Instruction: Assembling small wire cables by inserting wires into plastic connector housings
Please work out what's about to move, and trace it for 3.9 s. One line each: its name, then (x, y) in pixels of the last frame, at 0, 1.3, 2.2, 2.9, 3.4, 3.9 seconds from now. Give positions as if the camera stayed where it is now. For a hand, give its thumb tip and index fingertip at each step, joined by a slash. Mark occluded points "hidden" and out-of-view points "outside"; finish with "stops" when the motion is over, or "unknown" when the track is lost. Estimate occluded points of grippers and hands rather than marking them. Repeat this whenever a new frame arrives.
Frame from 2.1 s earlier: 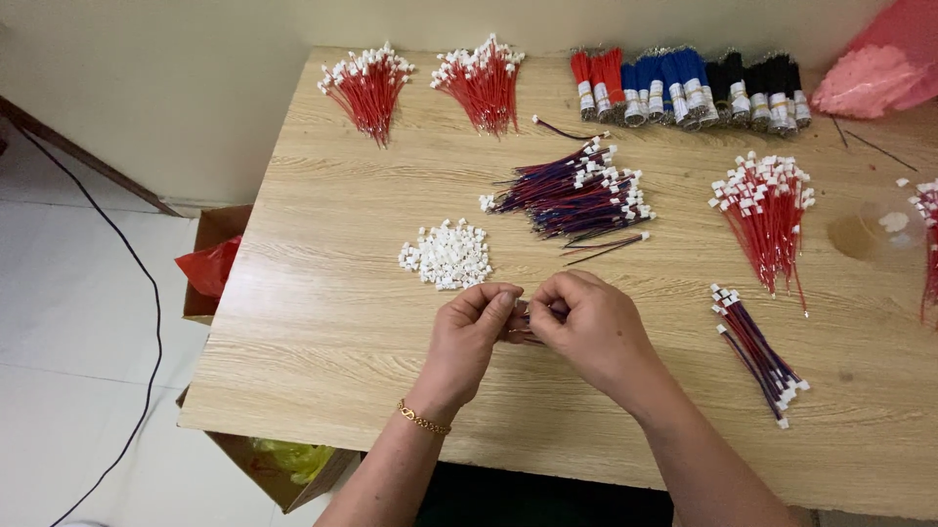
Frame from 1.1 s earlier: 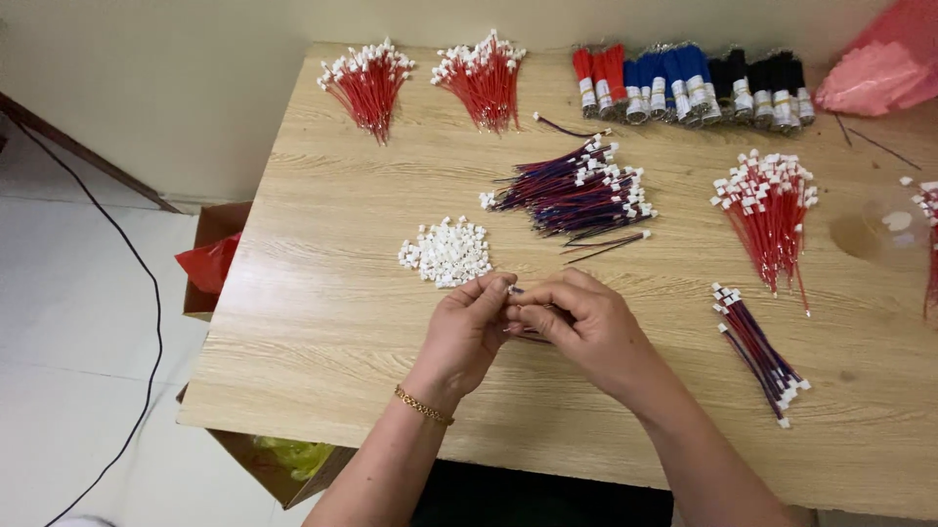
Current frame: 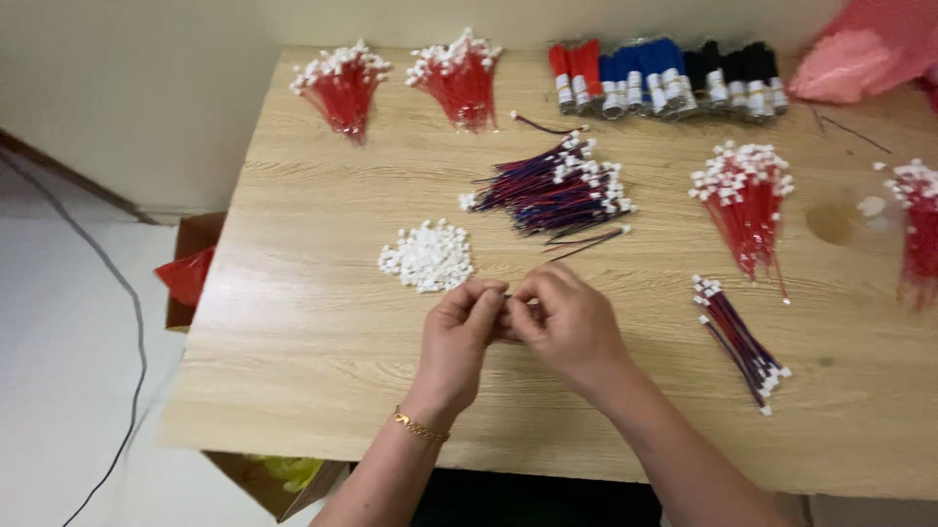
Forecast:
red, blue and black wire cable: (588, 242) (569, 272) (530, 289) (512, 302) (521, 306) (525, 293)
left hand: (496, 291)/(505, 286) (560, 284)/(573, 276) (485, 283)/(502, 281) (491, 301)/(498, 299) (447, 293)/(440, 276) (467, 269)/(468, 270)
right hand: (513, 302)/(521, 302) (592, 272)/(587, 256) (543, 294)/(536, 297) (524, 302)/(514, 290) (527, 311)/(525, 311) (533, 299)/(532, 300)

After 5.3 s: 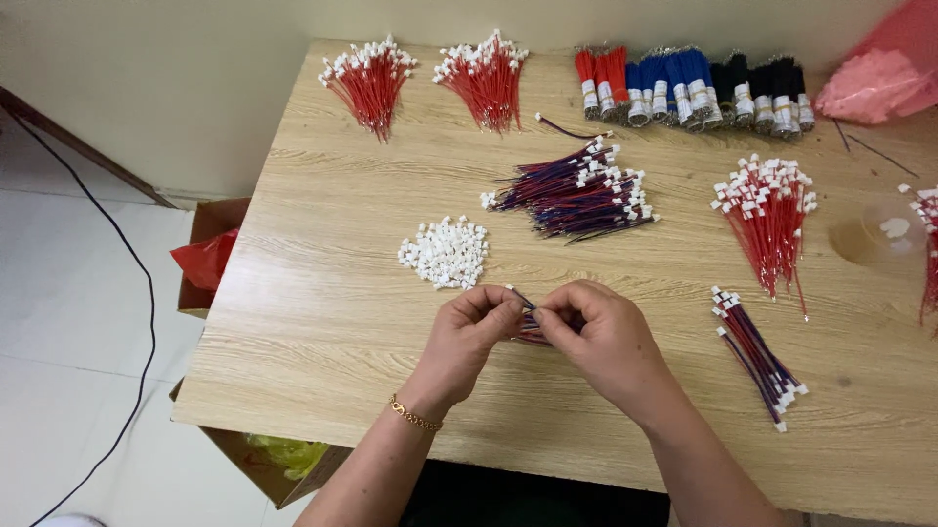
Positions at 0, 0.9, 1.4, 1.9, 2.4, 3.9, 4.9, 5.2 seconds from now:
red, blue and black wire cable: hidden hidden hidden hidden hidden (615, 226) (577, 300) (571, 289)
left hand: (523, 301)/(523, 303) (511, 303)/(519, 292) (516, 306)/(522, 296) (520, 311)/(526, 302) (510, 293)/(518, 283) (500, 306)/(505, 295) (552, 310)/(563, 305) (508, 302)/(512, 308)
right hand: (539, 315)/(539, 312) (544, 312)/(547, 315) (545, 315)/(551, 320) (540, 318)/(544, 323) (536, 307)/(528, 298) (652, 219)/(656, 203) (593, 308)/(596, 287) (629, 286)/(637, 268)

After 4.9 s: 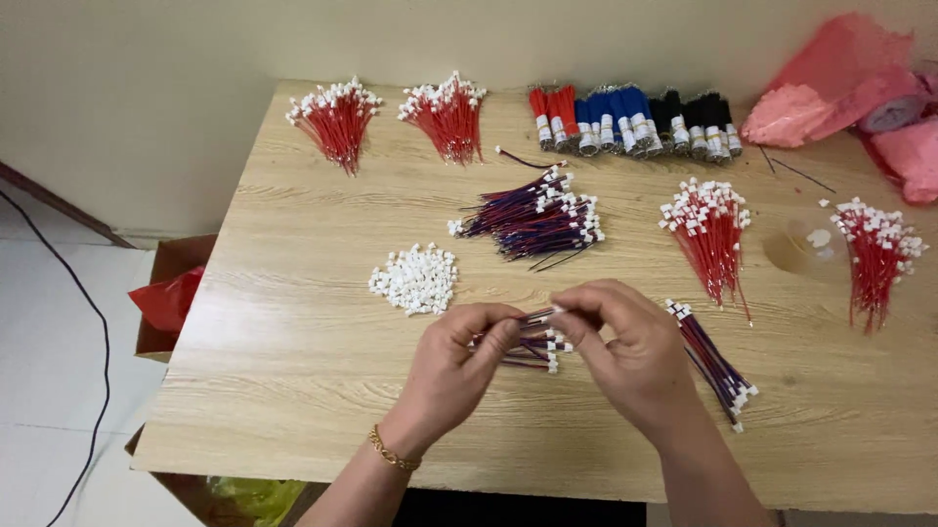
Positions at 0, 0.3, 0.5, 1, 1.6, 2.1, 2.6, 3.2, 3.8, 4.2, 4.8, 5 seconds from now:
red, blue and black wire cable: (536, 315) (533, 306) (517, 314) (501, 327) (501, 327) (500, 326) (499, 323) (497, 322) (483, 347) (487, 344) (495, 334) (493, 335)
left hand: (515, 326)/(525, 321) (475, 321)/(479, 327) (476, 325)/(482, 330) (486, 329)/(488, 311) (487, 325)/(493, 322) (487, 323)/(492, 324) (488, 321)/(494, 322) (483, 317)/(492, 317) (474, 352)/(478, 348) (435, 323)/(434, 313) (441, 315)/(436, 312) (440, 317)/(445, 310)
right hand: (551, 320)/(552, 301) (584, 300)/(590, 283) (560, 302)/(558, 289) (515, 335)/(511, 331) (512, 331)/(508, 333) (509, 326)/(506, 333) (508, 326)/(507, 330) (509, 327)/(505, 328) (495, 354)/(490, 356) (493, 351)/(490, 351) stops

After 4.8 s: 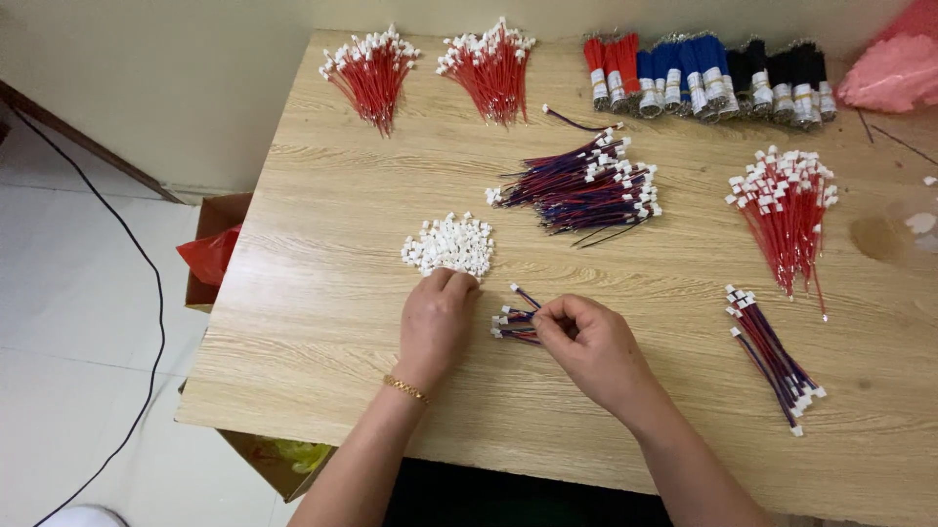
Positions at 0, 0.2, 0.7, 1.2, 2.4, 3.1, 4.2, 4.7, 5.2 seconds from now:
left hand: (477, 290)/(472, 287) (477, 295)/(482, 287) (512, 317)/(519, 317) (511, 315)/(518, 323) (502, 310)/(515, 314) (504, 314)/(516, 315) (509, 315)/(516, 317) (510, 316)/(521, 316) (514, 322)/(522, 315)

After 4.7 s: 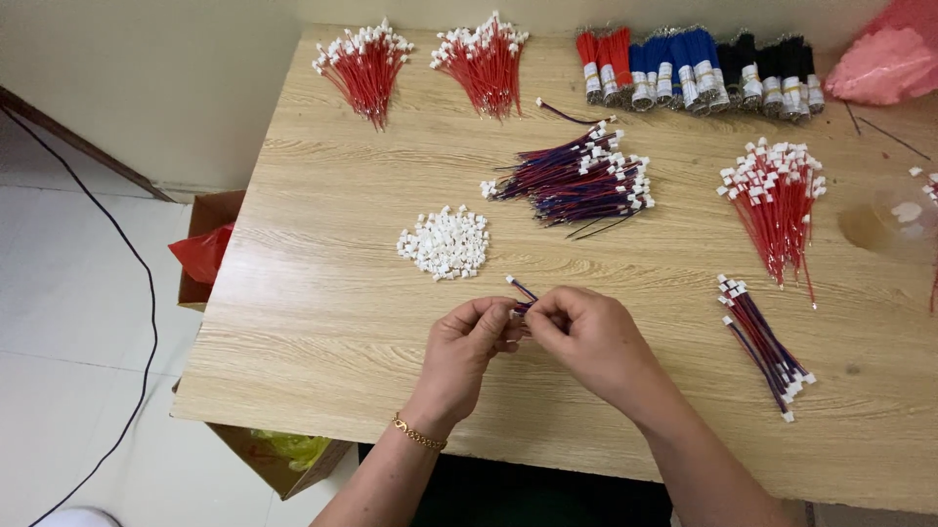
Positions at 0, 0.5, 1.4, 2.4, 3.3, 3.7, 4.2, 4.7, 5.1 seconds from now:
red, blue and black wire cable: (522, 313) (521, 312) (515, 302) (513, 301) (511, 298) (544, 301) stops
white plastic connector housing: (513, 312) (508, 307) (500, 298) (505, 297) hidden hidden hidden hidden hidden
left hand: (504, 305)/(515, 305) (507, 311)/(516, 304) (505, 313)/(512, 310) (495, 291)/(506, 289) (503, 296)/(512, 290) (497, 298)/(497, 288) (490, 314)/(495, 302) (484, 310)/(490, 301) (480, 300)/(484, 280)
right hand: (530, 318)/(534, 323) (529, 318)/(530, 321) (522, 320)/(520, 323) (513, 313)/(508, 307) (518, 304)/(522, 308) (618, 244)/(617, 233) (630, 210)/(637, 193) (643, 221)/(646, 206) (654, 227)/(660, 211)

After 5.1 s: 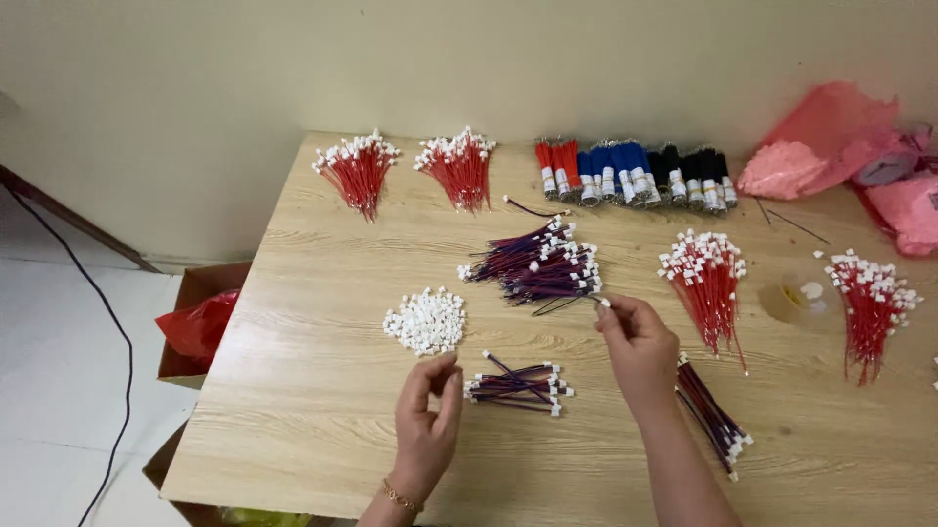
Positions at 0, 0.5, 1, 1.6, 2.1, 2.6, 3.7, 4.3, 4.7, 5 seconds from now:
red, blue and black wire cable: (572, 293) (622, 273) (522, 331) (526, 335) (526, 334) (496, 345) (485, 348) (512, 332) (512, 324) (501, 325)
left hand: (457, 379)/(461, 361) (479, 362)/(476, 336) (521, 339)/(528, 318) (516, 337)/(523, 336) (482, 340)/(488, 344) (472, 339)/(485, 346) (477, 346)/(478, 345) (466, 304)/(462, 294) (461, 299)/(460, 295) (473, 319)/(475, 310)
right hand: (601, 313)/(605, 299) (641, 298)/(648, 280) (533, 345)/(527, 335) (536, 337)/(536, 311) (544, 325)/(545, 309) (511, 357)/(504, 360) (494, 351)/(491, 342) (515, 334)/(515, 337) (516, 325)/(515, 330) (507, 330)/(506, 331)

